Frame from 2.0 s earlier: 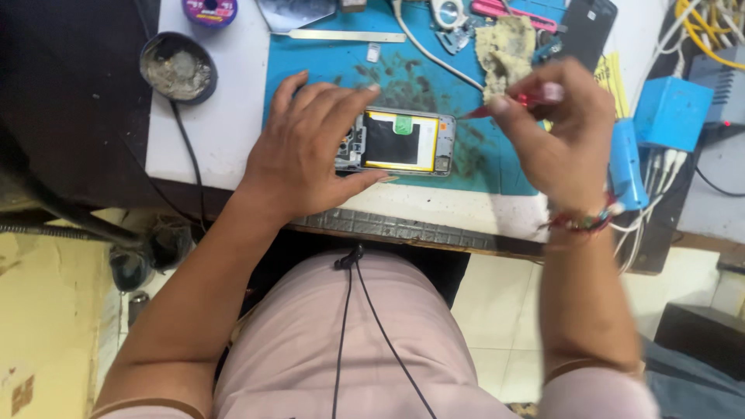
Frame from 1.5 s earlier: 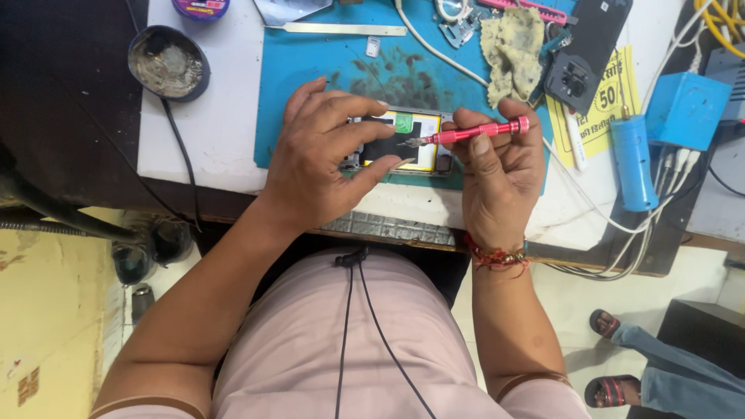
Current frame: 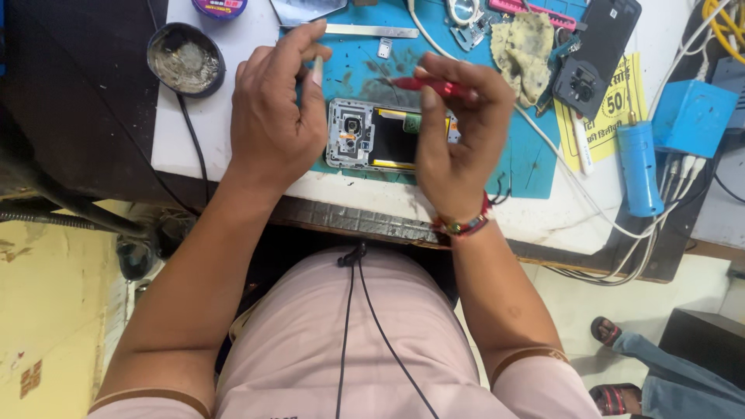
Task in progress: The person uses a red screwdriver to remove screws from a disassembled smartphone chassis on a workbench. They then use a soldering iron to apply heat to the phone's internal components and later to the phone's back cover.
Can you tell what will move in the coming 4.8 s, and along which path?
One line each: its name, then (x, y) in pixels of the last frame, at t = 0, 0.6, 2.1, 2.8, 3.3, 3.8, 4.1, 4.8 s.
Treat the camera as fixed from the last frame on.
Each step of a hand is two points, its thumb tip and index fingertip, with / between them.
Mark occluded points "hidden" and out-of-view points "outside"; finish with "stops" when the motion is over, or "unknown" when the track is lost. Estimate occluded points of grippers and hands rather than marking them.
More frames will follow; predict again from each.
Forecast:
red screwdriver: (428, 86) (415, 89) (534, 124) (498, 172) (483, 175) (479, 176) (488, 176) (506, 156)
opened smartphone chassis: (390, 137) (390, 137) (397, 136) (400, 135) (404, 134) (402, 137) (404, 138) (411, 142)
left hand: (311, 73)/(317, 34) (352, 101)/(348, 73) (387, 174)/(381, 69) (383, 175)/(384, 73) (385, 175)/(386, 75) (385, 174)/(386, 74) (387, 175)/(387, 78) (387, 174)/(381, 79)
right hand: (428, 94)/(459, 72) (421, 96)/(452, 79) (542, 127)/(589, 108) (504, 179)/(539, 159) (485, 187)/(512, 181) (480, 181)/(505, 181) (478, 188)/(504, 181) (480, 162)/(500, 158)

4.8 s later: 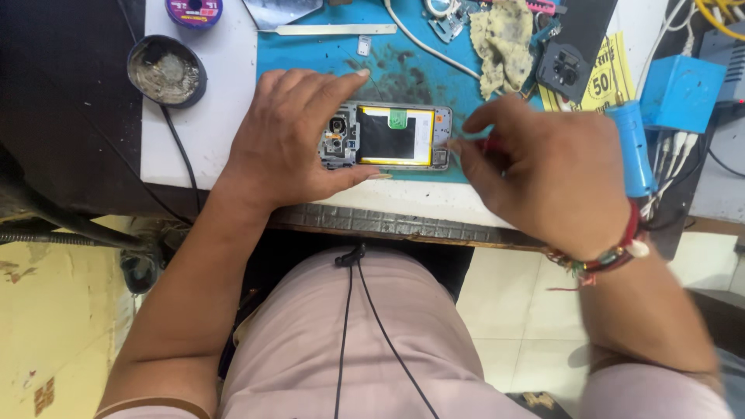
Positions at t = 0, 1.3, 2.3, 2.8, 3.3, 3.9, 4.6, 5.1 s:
red screwdriver: (487, 144) (398, 70) (345, 106) (339, 108) hidden hidden (441, 54) (395, 47)
left hand: (372, 171)/(356, 76) (329, 101)/(321, 96) (246, 58)/(282, 51) (244, 58)/(285, 55) (247, 61)/(284, 56) (259, 60)/(290, 52) (282, 67)/(287, 51) (284, 81)/(286, 50)
right hand: (462, 152)/(481, 146) (392, 77)/(430, 33) (349, 112)/(346, 80) (327, 118)/(358, 105) (304, 118)/(331, 106) (323, 113)/(352, 98) (431, 67)/(442, 41) (390, 53)/(397, 34)

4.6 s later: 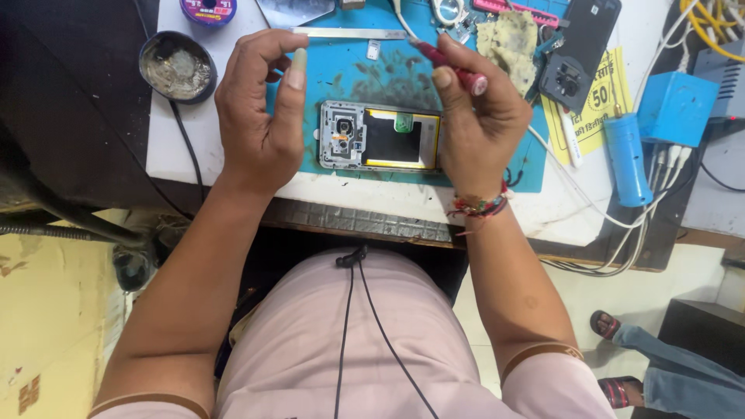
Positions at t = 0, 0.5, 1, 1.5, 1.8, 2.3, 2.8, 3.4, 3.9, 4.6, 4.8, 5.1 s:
red screwdriver: (448, 64) (404, 55) (383, 62) (395, 65) (409, 84) (409, 93) (417, 83) (502, 125) (486, 123) (473, 125) (487, 121) (473, 130)
left hand: (295, 70)/(300, 55) (294, 84)/(299, 55) (307, 88)/(305, 52) (327, 96)/(314, 66) (337, 102)/(329, 88) (341, 111)/(337, 106) (358, 126)/(342, 99) (368, 118)/(337, 66) (365, 116)/(337, 67) (366, 110)/(333, 66) (350, 94)/(332, 64) (323, 80)/(320, 56)
right hand: (438, 76)/(449, 52) (399, 61)/(406, 43) (385, 70)/(392, 48) (397, 71)/(406, 54) (425, 87)/(438, 59) (406, 95)/(422, 69) (413, 89)/(471, 33) (512, 134)/(548, 115) (495, 133)/(526, 114) (472, 126)/(509, 134) (469, 126)/(513, 132) (474, 130)/(515, 131)

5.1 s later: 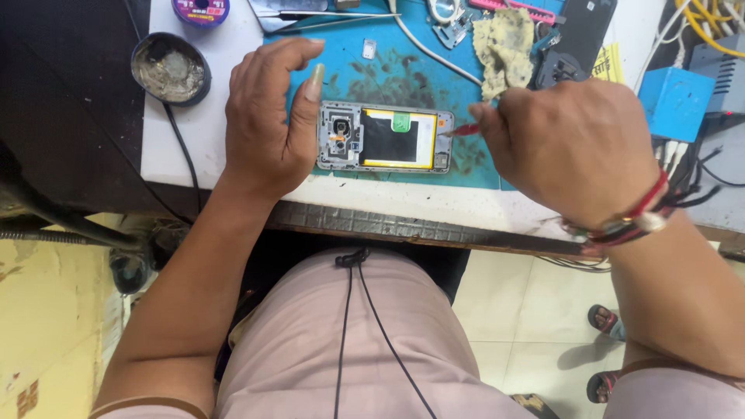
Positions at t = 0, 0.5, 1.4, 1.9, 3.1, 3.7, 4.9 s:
red screwdriver: (468, 129) (473, 124) (480, 38) stops
metal tweezers: (333, 19) (333, 19) (333, 19) (333, 19) (445, 82) (388, 93) (505, 130)
left hand: (316, 80)/(312, 55) (288, 74)/(272, 28) (361, 116)/(355, 99) (432, 197)/(431, 155) (426, 202)/(429, 166) (419, 205)/(425, 183) (428, 195)/(429, 161)
right hand: (470, 128)/(513, 128) (462, 127)/(494, 116) (483, 85)/(490, 69) (390, 25)/(395, 14) (402, 76)/(406, 61) (349, 102)/(348, 83) (476, 111)/(485, 108)

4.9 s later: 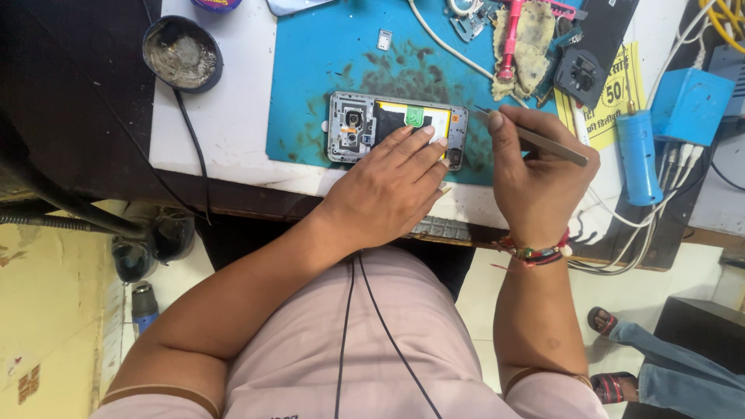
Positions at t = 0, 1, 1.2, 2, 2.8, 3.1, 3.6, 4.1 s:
metal tweezers: (533, 137) (499, 220) (534, 197) (391, 150) (406, 164) (398, 170) (412, 153) (415, 166)
left hand: (440, 195)/(443, 161) (439, 197)/(444, 162) (445, 202)/(456, 161) (361, 172)/(311, 58) (362, 161)/(334, 82) (361, 158)/(337, 90) (362, 163)/(341, 96) (358, 162)/(339, 98)
right hand: (497, 113)/(506, 109) (477, 182)/(486, 196) (496, 174)/(497, 179) (357, 129)/(357, 106) (369, 169)/(364, 154) (365, 166)/(362, 148) (372, 157)/(371, 146) (381, 169)/(374, 156)

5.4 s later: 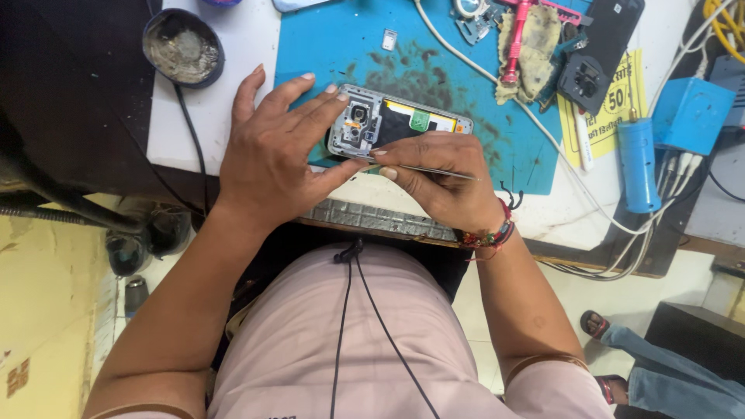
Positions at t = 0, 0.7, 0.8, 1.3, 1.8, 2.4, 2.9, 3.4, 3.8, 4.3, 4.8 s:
metal tweezers: (419, 168) (417, 164) (421, 163) (421, 125) (405, 174) (539, 168) (511, 170) (525, 193) (531, 148) stops
blue-handled soldering iron: (639, 162) (639, 162) (639, 162) (639, 162) (639, 162) (639, 162) (639, 162) (639, 162) (641, 156) (673, 175) (523, 228)
left hand: (364, 163)/(343, 98) (363, 167)/(344, 100) (364, 165)/(345, 100) (366, 170)/(339, 82) (360, 161)/(340, 96) (366, 164)/(346, 107) (365, 164)/(345, 105) (393, 209)/(395, 193) (397, 253)/(363, 233) (404, 201)/(403, 187) (424, 227)/(439, 186)
right hand: (390, 173)/(384, 159) (386, 169)/(380, 154) (383, 168)/(376, 153) (378, 127)/(374, 111) (369, 172)/(363, 161) (499, 180)/(497, 167) (473, 173)/(472, 159) (516, 179)/(491, 189) (612, 160)/(643, 147) (644, 192)/(693, 177) (505, 240)/(530, 214)

